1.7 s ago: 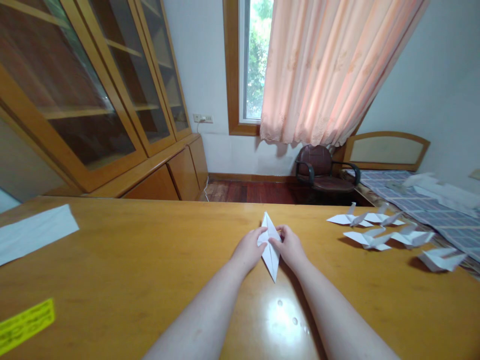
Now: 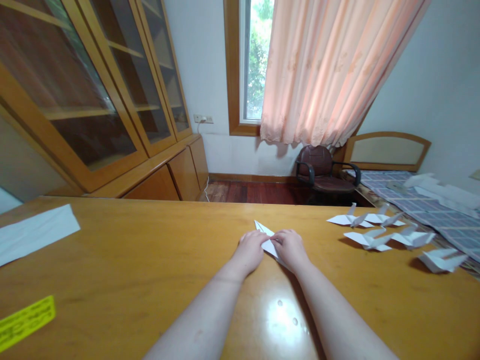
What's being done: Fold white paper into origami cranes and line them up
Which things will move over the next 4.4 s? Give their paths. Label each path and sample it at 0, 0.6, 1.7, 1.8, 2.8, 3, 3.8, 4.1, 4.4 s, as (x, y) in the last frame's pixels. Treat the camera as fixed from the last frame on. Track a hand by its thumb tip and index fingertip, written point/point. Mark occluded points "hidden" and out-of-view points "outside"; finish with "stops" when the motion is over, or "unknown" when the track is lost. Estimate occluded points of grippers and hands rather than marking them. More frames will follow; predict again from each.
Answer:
left hand: (263, 245)/(273, 241) (273, 249)/(273, 247) (274, 253)/(273, 246) (272, 250)/(272, 247) (263, 242)/(265, 244) (268, 247)/(265, 244) (269, 250)/(267, 233) stops

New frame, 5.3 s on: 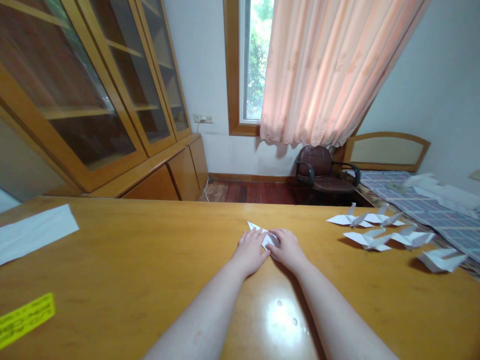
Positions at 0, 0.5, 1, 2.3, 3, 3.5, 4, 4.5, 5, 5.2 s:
left hand: (270, 251)/(268, 233) (270, 251)/(268, 233) (270, 251)/(267, 233) (261, 244)/(260, 242) (260, 242)/(265, 239) (272, 254)/(266, 238) (271, 247)/(268, 238) (262, 242)/(265, 240) stops
right hand: (269, 245)/(268, 233) (268, 245)/(268, 233) (269, 244)/(271, 232) (270, 243)/(276, 245) (269, 242)/(265, 240) (271, 243)/(264, 234) stops

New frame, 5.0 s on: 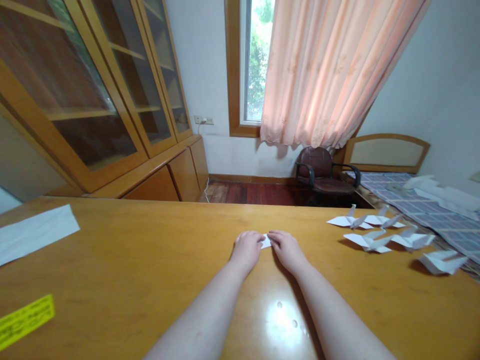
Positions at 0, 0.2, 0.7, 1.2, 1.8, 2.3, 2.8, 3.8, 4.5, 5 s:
left hand: (262, 244)/(265, 240) (262, 244)/(265, 240) (264, 245)/(265, 238) (264, 245)/(265, 239) (264, 246)/(266, 241) (260, 245)/(267, 243) (262, 244)/(266, 241) (266, 248)/(259, 226) (264, 246)/(267, 243) (263, 246)/(266, 239)
right hand: (272, 240)/(266, 236) (272, 241)/(266, 236) (272, 241)/(266, 236) (269, 243)/(266, 236) (269, 244)/(267, 237) (273, 241)/(276, 238) (275, 240)/(274, 242) (269, 245)/(266, 237) (270, 245)/(269, 249) (263, 251)/(260, 241)

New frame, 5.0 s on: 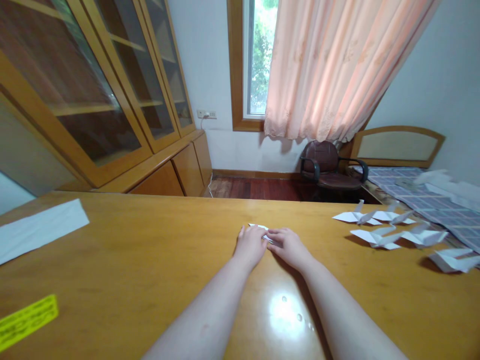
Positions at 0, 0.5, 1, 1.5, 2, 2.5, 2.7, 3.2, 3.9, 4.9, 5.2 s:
partly folded white paper crane: (267, 236) (267, 234) (266, 233) (269, 234) (271, 241) (272, 228) (274, 225) (270, 228) (271, 226) (274, 230) (274, 229)
left hand: (267, 241)/(270, 234) (268, 240)/(265, 226) (269, 241)/(267, 228) (268, 238)/(271, 233) (269, 238)/(269, 238) (265, 230)/(247, 212) (269, 232)/(260, 224) (277, 240)/(278, 232) (271, 234)/(273, 225) (273, 233)/(276, 225) (273, 232)/(272, 227)

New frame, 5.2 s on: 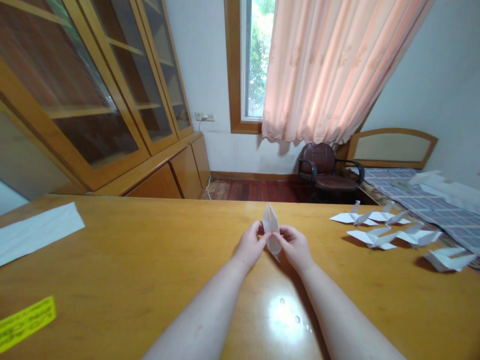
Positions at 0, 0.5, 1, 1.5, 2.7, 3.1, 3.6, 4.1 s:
partly folded white paper crane: (271, 231) (272, 236) (268, 243) (263, 235) (270, 250) (272, 256) (272, 256) (269, 247)
left hand: (270, 234)/(269, 229) (272, 235)/(271, 236) (271, 234)/(271, 234) (265, 227)/(265, 228) (274, 242)/(268, 222) (278, 249)/(271, 227) (279, 249)/(273, 226) (273, 237)/(265, 219)
right hand: (274, 234)/(272, 231) (274, 232)/(274, 239) (267, 242)/(268, 248) (264, 253)/(264, 252) (270, 239)/(267, 241) (277, 232)/(276, 239) (288, 223)/(284, 232) (274, 233)/(277, 241)

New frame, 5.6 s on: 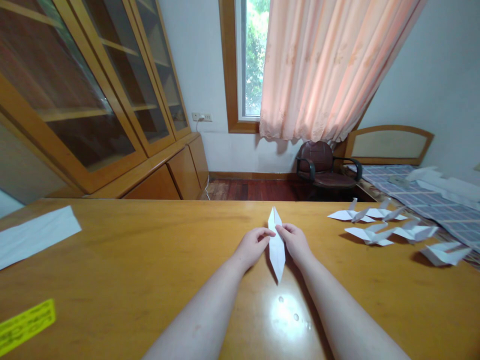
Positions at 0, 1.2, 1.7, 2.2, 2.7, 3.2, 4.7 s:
left hand: (270, 239)/(275, 235) (271, 244)/(277, 236) (270, 246)/(277, 237) (273, 246)/(280, 241) (273, 242)/(277, 239) (269, 239)/(271, 238) (268, 233)/(264, 236)

